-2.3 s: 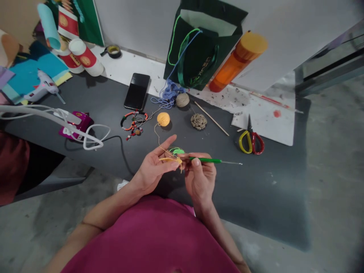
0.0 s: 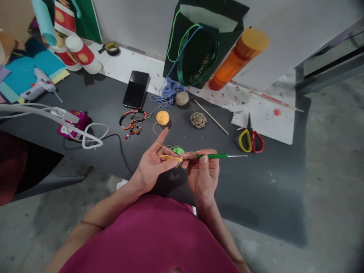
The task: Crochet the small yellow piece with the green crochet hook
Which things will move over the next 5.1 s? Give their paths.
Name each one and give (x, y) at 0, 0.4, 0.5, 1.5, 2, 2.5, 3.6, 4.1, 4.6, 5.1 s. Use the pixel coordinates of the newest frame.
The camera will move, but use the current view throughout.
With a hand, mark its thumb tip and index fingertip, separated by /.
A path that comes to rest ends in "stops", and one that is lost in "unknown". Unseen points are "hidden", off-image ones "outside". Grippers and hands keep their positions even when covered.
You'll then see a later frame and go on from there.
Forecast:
green crochet hook: (213, 156) (216, 158) (216, 159) (219, 162) (219, 164) (219, 172) (211, 187) (207, 184) (222, 177) (221, 167)
right hand: (203, 156)/(198, 156) (203, 157)/(198, 158) (203, 158)/(198, 158) (205, 162)/(199, 161) (203, 163)/(198, 162) (198, 167)/(195, 165) (186, 173)/(184, 168) (186, 170)/(186, 168) (203, 171)/(200, 166) (206, 165)/(201, 163)

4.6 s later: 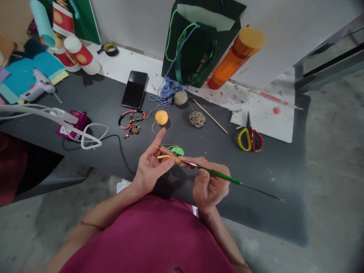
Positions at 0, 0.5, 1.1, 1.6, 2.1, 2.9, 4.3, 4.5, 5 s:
green crochet hook: (220, 175) (219, 166) (217, 169) (216, 183) (210, 186) (217, 170) (208, 164) (213, 163) (217, 161)
left hand: (177, 159)/(165, 128) (177, 160)/(168, 129) (176, 160)/(168, 131) (179, 163)/(168, 130) (179, 163)/(168, 131) (181, 164)/(170, 135) (180, 163)/(174, 136) stops
right hand: (201, 169)/(198, 165) (204, 164)/(200, 161) (200, 165)/(196, 163) (191, 172)/(192, 168) (187, 173)/(188, 169) (199, 167)/(195, 163) (192, 162)/(189, 158) (198, 162)/(193, 160) (206, 160)/(200, 160)

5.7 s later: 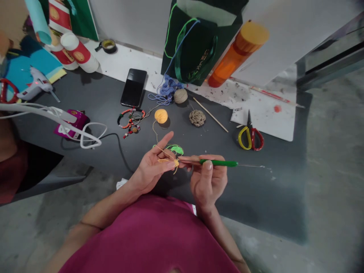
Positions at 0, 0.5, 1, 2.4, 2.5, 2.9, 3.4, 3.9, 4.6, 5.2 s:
green crochet hook: (219, 162) (214, 163) (210, 161) (204, 161) (205, 160) (209, 157) (216, 162) stops
left hand: (177, 164)/(175, 134) (178, 164)/(175, 134) (180, 164)/(160, 126) (179, 166)/(155, 127) (177, 166)/(155, 126) (175, 164)/(158, 126) (174, 163)/(162, 127) (175, 163)/(163, 129) (176, 164)/(168, 133) (176, 164)/(169, 134)
right hand: (204, 161)/(199, 160) (199, 162)/(194, 159) (198, 160)/(196, 158) (193, 160)/(190, 160) (196, 159)/(192, 159) (200, 158)/(194, 157) (201, 162)/(198, 162) stops

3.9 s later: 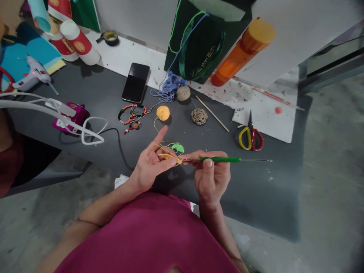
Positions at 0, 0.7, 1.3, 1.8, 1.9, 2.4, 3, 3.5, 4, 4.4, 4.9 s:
green crochet hook: (220, 159) (218, 158) (219, 158) (219, 161) (219, 162) (207, 178) (206, 167) (205, 169) (217, 159) (215, 157) (214, 159)
small yellow crochet piece: (174, 159) (173, 157) (173, 157) (172, 158) (172, 158) (167, 152) (172, 153) stops
left hand: (178, 160)/(166, 125) (178, 161)/(170, 130) (179, 161)/(171, 131) (178, 161)/(170, 131) (178, 161)/(171, 131) (177, 155)/(168, 128) (178, 155)/(168, 127) (177, 153)/(165, 125) (177, 153)/(171, 129) stops
right hand: (206, 159)/(201, 159) (206, 159)/(200, 158) (206, 159)/(200, 159) (204, 161)/(200, 160) (203, 161)/(199, 160) (188, 168)/(181, 164) (189, 161)/(185, 155) (186, 162)/(184, 156) (203, 157)/(199, 155) stops

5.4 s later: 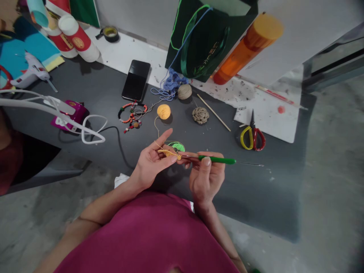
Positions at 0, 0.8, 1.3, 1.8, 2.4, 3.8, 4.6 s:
green crochet hook: (217, 159) (217, 160) (211, 151) (212, 152) (219, 161) (211, 186) (225, 174)
small yellow crochet piece: (173, 154) (174, 155) (176, 159) (178, 160) (178, 160) (174, 156) (175, 156)
left hand: (177, 157)/(173, 130) (177, 158)/(172, 131) (181, 164)/(178, 133) (183, 166)/(181, 133) (183, 165)/(181, 132) (181, 161)/(173, 128) (180, 160)/(173, 129)
right hand: (204, 157)/(199, 157) (203, 157)/(199, 157) (201, 152)/(195, 153) (205, 153)/(197, 155) (204, 162)/(198, 161) (190, 170)/(187, 166) (205, 167)/(203, 164)

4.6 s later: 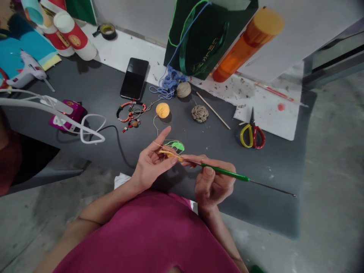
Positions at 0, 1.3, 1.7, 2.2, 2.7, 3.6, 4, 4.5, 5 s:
green crochet hook: (224, 172) (216, 155) (212, 152) (212, 154) (224, 171) (224, 169) (223, 174) (223, 172) (221, 175)
left hand: (179, 158)/(172, 127) (180, 161)/(178, 132) (181, 163)/(180, 133) (181, 162)/(180, 134) (180, 162)/(179, 133) (180, 160)/(178, 130) (180, 160)/(176, 131) stops
right hand: (204, 166)/(202, 162) (204, 156)/(199, 155) (201, 153)/(196, 154) (203, 153)/(197, 154) (208, 168)/(206, 164) (207, 165)/(204, 163) (204, 167)/(204, 164) (205, 167)/(204, 164) (199, 168)/(199, 164)

